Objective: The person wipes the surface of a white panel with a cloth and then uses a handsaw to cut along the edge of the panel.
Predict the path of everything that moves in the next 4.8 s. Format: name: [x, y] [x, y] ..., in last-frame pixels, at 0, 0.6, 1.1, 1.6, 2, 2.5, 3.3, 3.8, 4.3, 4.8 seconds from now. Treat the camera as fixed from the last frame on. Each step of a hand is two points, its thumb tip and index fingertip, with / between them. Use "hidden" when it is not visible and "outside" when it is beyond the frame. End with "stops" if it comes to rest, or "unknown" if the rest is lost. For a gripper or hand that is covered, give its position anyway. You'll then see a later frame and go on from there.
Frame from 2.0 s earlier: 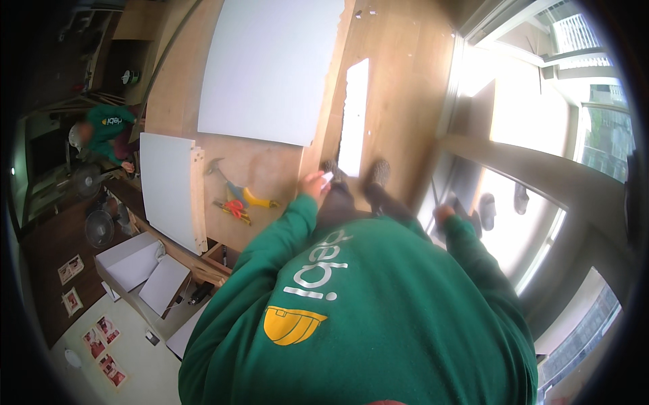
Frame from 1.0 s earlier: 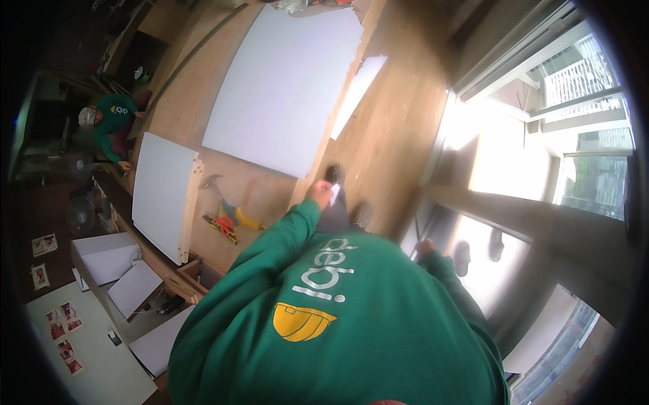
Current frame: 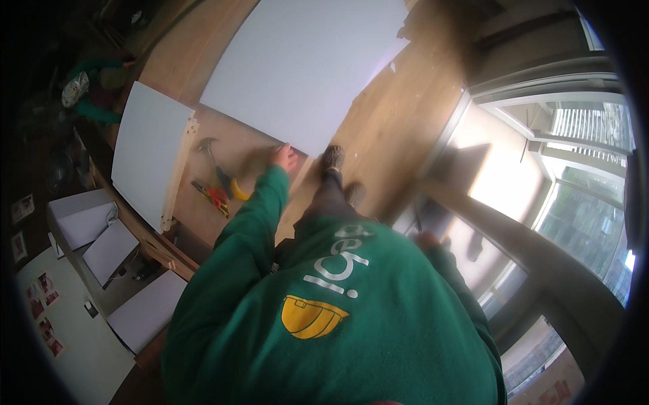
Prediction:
narrow black-handled saw or file: [419, 227] [425, 231] [416, 228] [416, 229] [413, 229] [408, 188] [371, 103] [373, 104] [384, 106] [383, 109]
left hand: [287, 142]/[290, 145] [302, 138]/[305, 141] [320, 137]/[322, 142] [327, 142]/[328, 144] [318, 144]/[317, 149] [307, 128]/[302, 123] [311, 83]/[301, 64] unknown
right hand: [415, 240]/[416, 239] [417, 246]/[420, 244] [411, 244]/[414, 242] [411, 245]/[413, 242] [409, 244]/[410, 243] [399, 205]/[399, 203] [367, 107]/[367, 101] [371, 107]/[367, 104] [379, 109]/[374, 104] [380, 112]/[380, 106]

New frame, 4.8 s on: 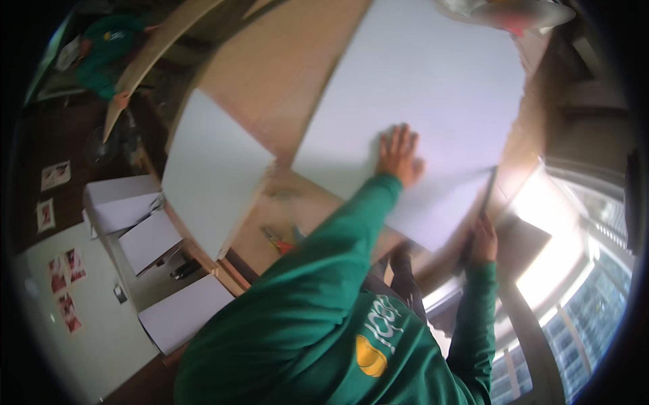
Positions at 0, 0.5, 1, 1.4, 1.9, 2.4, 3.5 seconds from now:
narrow black-handled saw or file: [481, 215] [473, 212] [471, 209] [468, 207] [464, 205] [465, 218] [461, 214]
right hand: [478, 219]/[478, 208] [472, 219]/[474, 206] [469, 214]/[471, 202] [468, 208]/[467, 197] [464, 201]/[461, 197] [462, 218]/[455, 223] [458, 211]/[451, 217]

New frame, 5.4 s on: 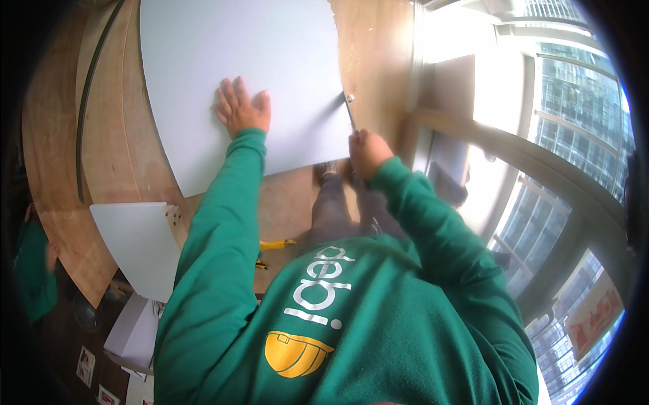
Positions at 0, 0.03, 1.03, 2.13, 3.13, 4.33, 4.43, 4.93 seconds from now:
large white laminated panel: [243, 73] [243, 73] [243, 73] [267, 55] [280, 49] [242, 69] stops
narrow black-handled saw or file: [355, 130] [355, 130] [396, 144] [404, 191] [404, 190] [346, 71] [345, 70] [349, 66]
right hand: [351, 137]/[356, 144] [352, 136]/[356, 144] [390, 160]/[392, 168] [399, 198]/[399, 204] [402, 195]/[401, 197] [347, 82]/[342, 68] [347, 81]/[341, 68] [349, 70]/[343, 67]

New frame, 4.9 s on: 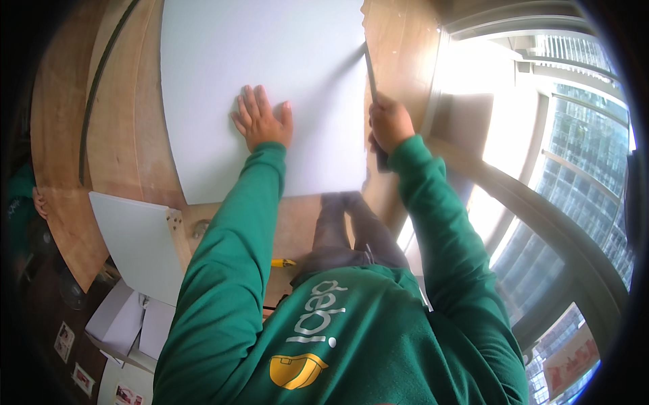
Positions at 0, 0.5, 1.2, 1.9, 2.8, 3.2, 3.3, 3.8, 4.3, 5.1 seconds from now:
narrow black-handled saw or file: [375, 101] [368, 98] [372, 120] [366, 117] [369, 134] [367, 141] [378, 145] [389, 90] [372, 81] [389, 67]
right hand: [375, 106]/[367, 100] [368, 100]/[360, 102] [373, 125]/[367, 132] [365, 120]/[361, 126] [363, 135]/[361, 146] [363, 144]/[364, 150] [371, 151]/[372, 156] [376, 118]/[379, 117] [359, 106]/[364, 101] [369, 86]/[375, 86]

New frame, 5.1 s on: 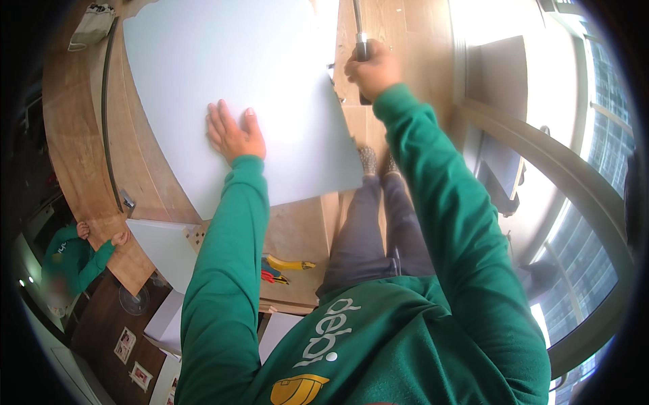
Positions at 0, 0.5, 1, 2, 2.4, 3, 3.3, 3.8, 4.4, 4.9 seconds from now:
narrow black-handled saw or file: [361, 32] [340, 41] [354, 35] [374, 32] [363, 44] [344, 128] [343, 127] [343, 127] [346, 128] [349, 114]
right hand: [343, 63]/[352, 60] [333, 74]/[334, 67] [339, 73]/[344, 68] [365, 66]/[370, 62] [354, 73]/[364, 63] [345, 135]/[339, 122] [343, 134]/[338, 122] [338, 127]/[337, 123] [341, 124]/[340, 138] [345, 113]/[344, 125]

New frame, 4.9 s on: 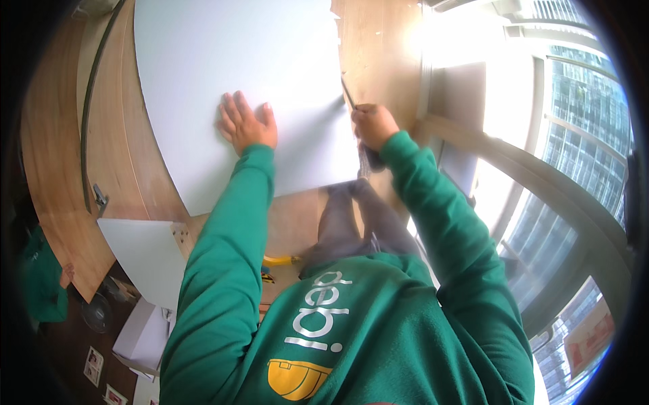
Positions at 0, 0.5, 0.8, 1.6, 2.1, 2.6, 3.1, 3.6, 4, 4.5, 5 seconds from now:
narrow black-handled saw or file: [358, 113] [356, 80] [369, 75] [354, 113] [352, 111] [349, 109] [382, 84] [352, 89] [344, 89] [351, 83] [361, 89]
right hand: [356, 112]/[353, 122] [348, 98]/[349, 89] [357, 95]/[359, 89] [352, 112]/[348, 104] [352, 108]/[344, 103] [350, 109]/[340, 107] [360, 90]/[366, 96] [345, 107]/[340, 90] [341, 109]/[334, 90] [342, 98]/[337, 87] [350, 104]/[344, 90]

